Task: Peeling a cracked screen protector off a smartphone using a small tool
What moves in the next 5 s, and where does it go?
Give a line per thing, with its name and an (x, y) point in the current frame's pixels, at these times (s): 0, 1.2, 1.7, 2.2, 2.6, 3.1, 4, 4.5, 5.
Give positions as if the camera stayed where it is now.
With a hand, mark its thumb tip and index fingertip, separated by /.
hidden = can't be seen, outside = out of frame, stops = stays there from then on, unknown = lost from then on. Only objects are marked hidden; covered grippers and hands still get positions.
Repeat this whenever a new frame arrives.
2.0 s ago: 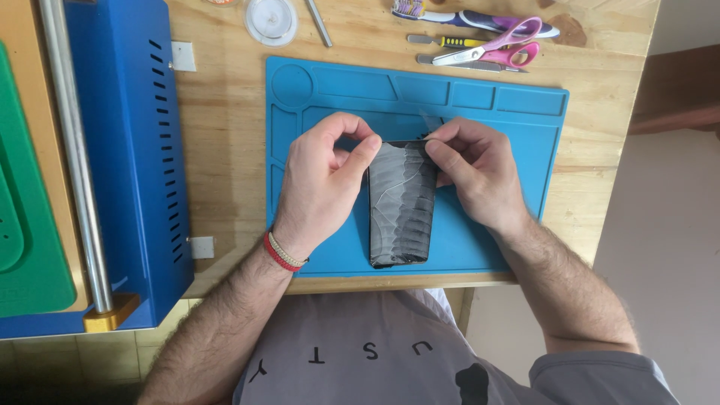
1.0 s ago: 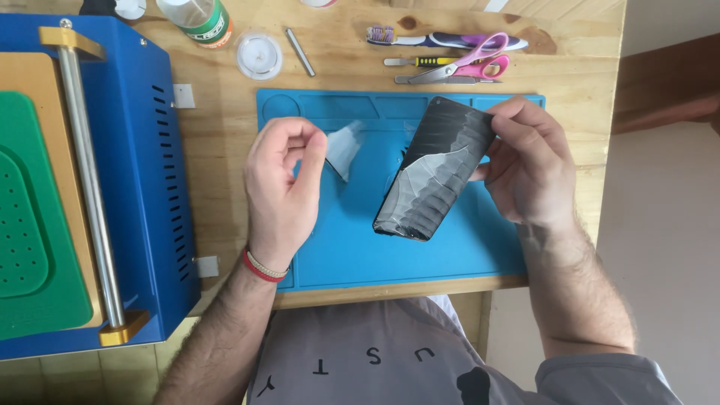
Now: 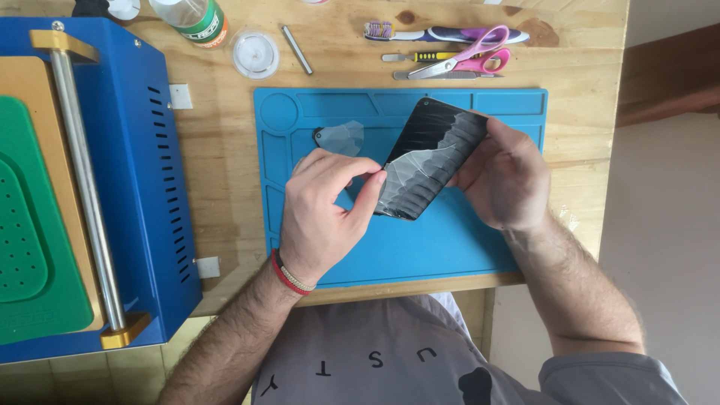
black smartphone screen panel: (430, 159) (432, 163) (429, 164) (426, 162) (440, 159) stops
left hand: (381, 172)/(383, 170) (397, 181)/(391, 173) (386, 173)/(384, 171) (366, 159)/(366, 165) (362, 165)/(381, 159) (392, 177)/(391, 175) (395, 181)/(396, 185) (391, 177)/(391, 183) (386, 176)/(389, 183)
right hand: (495, 123)/(447, 138) (453, 130)/(462, 116) (447, 129)/(453, 117) (451, 125)/(456, 112) (468, 120)/(474, 111) (428, 150)/(435, 137) stops

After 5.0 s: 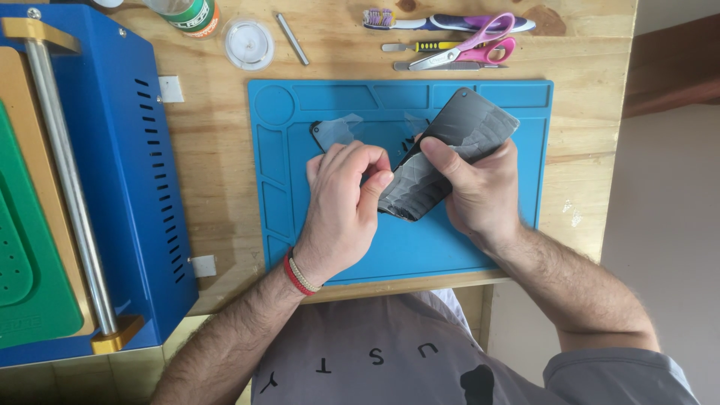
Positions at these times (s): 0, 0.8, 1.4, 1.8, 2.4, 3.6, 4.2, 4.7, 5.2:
black smartphone screen panel: (446, 154) (445, 158) (438, 161) (436, 161) (470, 133) (433, 172) (401, 190) (392, 200) (388, 204)
narrow black-edged glass shard: hidden hidden (390, 194) (384, 192) (367, 180) hidden (372, 230) hidden hidden
left hand: (386, 171)/(389, 178) (397, 171)/(394, 167) (383, 170)/(384, 177) (377, 167)/(381, 174) (347, 149)/(356, 159) (404, 172)/(404, 145) (361, 153)/(386, 132) (335, 139)/(410, 115) (364, 159)/(418, 124)
right hand: (426, 141)/(438, 132) (422, 145)/(430, 143) (416, 148)/(424, 145) (415, 146)/(424, 146) (461, 112)/(474, 98) (453, 131)/(441, 123) (430, 144)/(422, 131) (414, 153)/(405, 151) (409, 177)/(407, 168)

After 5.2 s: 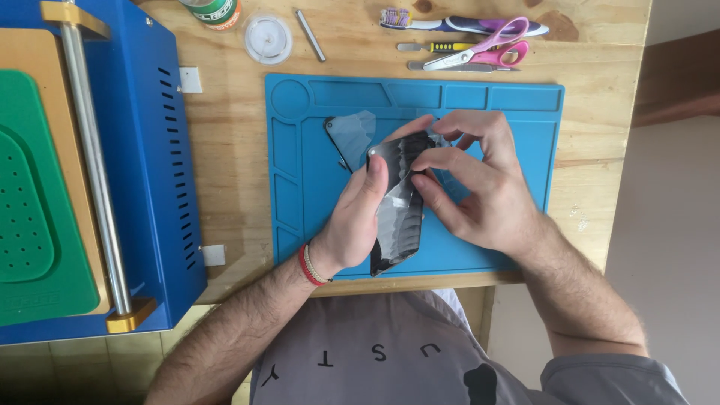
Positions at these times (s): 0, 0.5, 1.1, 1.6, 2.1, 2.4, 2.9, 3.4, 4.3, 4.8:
black smartphone screen panel: (398, 200) (400, 197) (381, 196) (389, 181) (395, 179) (366, 166) (359, 173) (366, 181) (360, 172) (350, 167)
long clear glass sliver: hidden (410, 208) (451, 157) (448, 160) (444, 164) stops
broad frosted glass shard: hidden hidden (365, 219) (389, 220) (389, 212) (366, 196) (350, 200) (356, 208) (348, 194) (339, 190)
left hand: (378, 154)/(430, 123) (385, 153)/(430, 120) (323, 133)/(417, 107) (359, 165)/(416, 127) (365, 174)/(422, 127) (299, 136)/(394, 103) (284, 124)/(384, 114) (334, 129)/(379, 99) (310, 119)/(358, 84) (330, 125)/(354, 82)
right hand: (420, 174)/(418, 166) (418, 190)/(432, 182) (460, 132)/(464, 122) (385, 209)/(392, 191) (381, 234)/(399, 214) (446, 155)/(460, 151) (487, 73)/(484, 71) (472, 56)/(492, 63) (503, 63)/(484, 63) (501, 59)/(480, 59)

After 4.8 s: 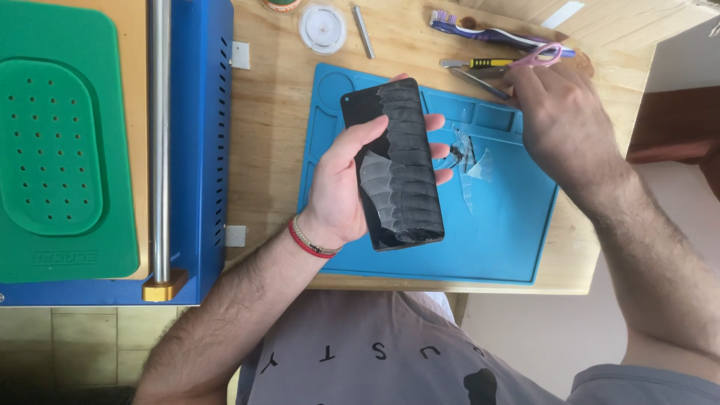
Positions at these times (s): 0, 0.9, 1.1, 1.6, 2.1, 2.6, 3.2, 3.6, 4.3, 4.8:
black smartphone screen panel: (394, 164) (388, 155) (390, 156) (393, 157) (384, 145) (379, 134) (371, 148) (367, 143) (382, 150) (387, 155)
broad frosted glass shard: (379, 186) (389, 189) (392, 190) (384, 186) (392, 182) (410, 181) (392, 183) (420, 200) (469, 180) (469, 180)
metal scalpel: (489, 88) (484, 153) (480, 160) (456, 168) (471, 170) (486, 165) (488, 166) (478, 181) (531, 116) (535, 122)
left hand: (384, 121)/(409, 84) (397, 127)/(414, 98) (400, 129)/(417, 100) (374, 119)/(421, 97) (348, 118)/(396, 82) (366, 187)/(371, 72) (360, 223)/(359, 129) (319, 192)/(346, 72) (286, 101)/(393, 56) (295, 112)/(422, 67)
right hand: (532, 85)/(514, 82) (461, 161)/(464, 158) (456, 165)/(460, 165) (454, 163)/(444, 170) (460, 170)/(447, 170) (477, 164)/(460, 173) (449, 194)/(451, 173) (433, 218)/(437, 215) (534, 134)/(531, 116) (454, 258)/(428, 233)

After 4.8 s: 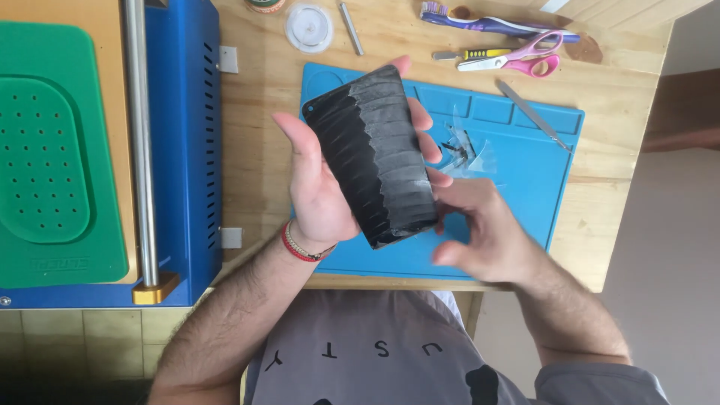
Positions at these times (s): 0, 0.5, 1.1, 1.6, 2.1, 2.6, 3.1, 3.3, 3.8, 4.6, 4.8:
black smartphone screen panel: (374, 155) (373, 154) (372, 152) (364, 150) (360, 150) (361, 149) (359, 146) stops
left hand: (276, 116)/(407, 63) (282, 114)/(403, 62) (286, 113)/(397, 63) (268, 103)/(387, 54) (267, 130)/(384, 59) (272, 132)/(385, 58) (266, 133)/(381, 59) (263, 131)/(379, 56) (266, 129)/(380, 57) (259, 118)/(371, 50) (263, 117)/(377, 53)
right hand: (442, 260)/(422, 233) (419, 221)/(416, 199) (398, 230)/(418, 185) (436, 202)/(427, 206) (422, 204)/(423, 195) (421, 207)/(423, 192) (414, 218)/(421, 196) (424, 201)/(427, 202) (421, 202)/(423, 200) (454, 172)/(429, 176) (431, 184)/(435, 177)

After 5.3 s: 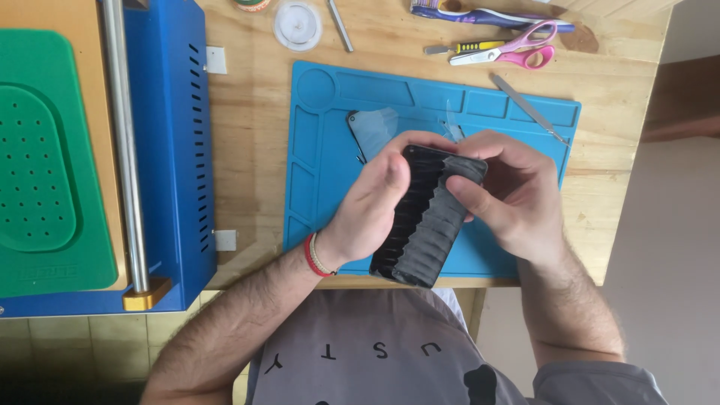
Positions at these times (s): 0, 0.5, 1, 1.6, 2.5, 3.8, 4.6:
black smartphone screen panel: (428, 217) (380, 195) (388, 253) (395, 274) (435, 253) (411, 240) (430, 260)
left hand: (401, 156)/(456, 155) (366, 180)/(368, 144) (377, 217)/(390, 214) (394, 230)/(438, 230) (428, 254)/(426, 250) (390, 271)/(333, 225) (403, 295)/(409, 289)
right hand: (454, 183)/(455, 162) (576, 150)/(541, 159) (447, 174)/(418, 177) (453, 232)/(449, 230) (477, 263)/(479, 251) (458, 240)/(454, 232) (490, 272)/(468, 246)

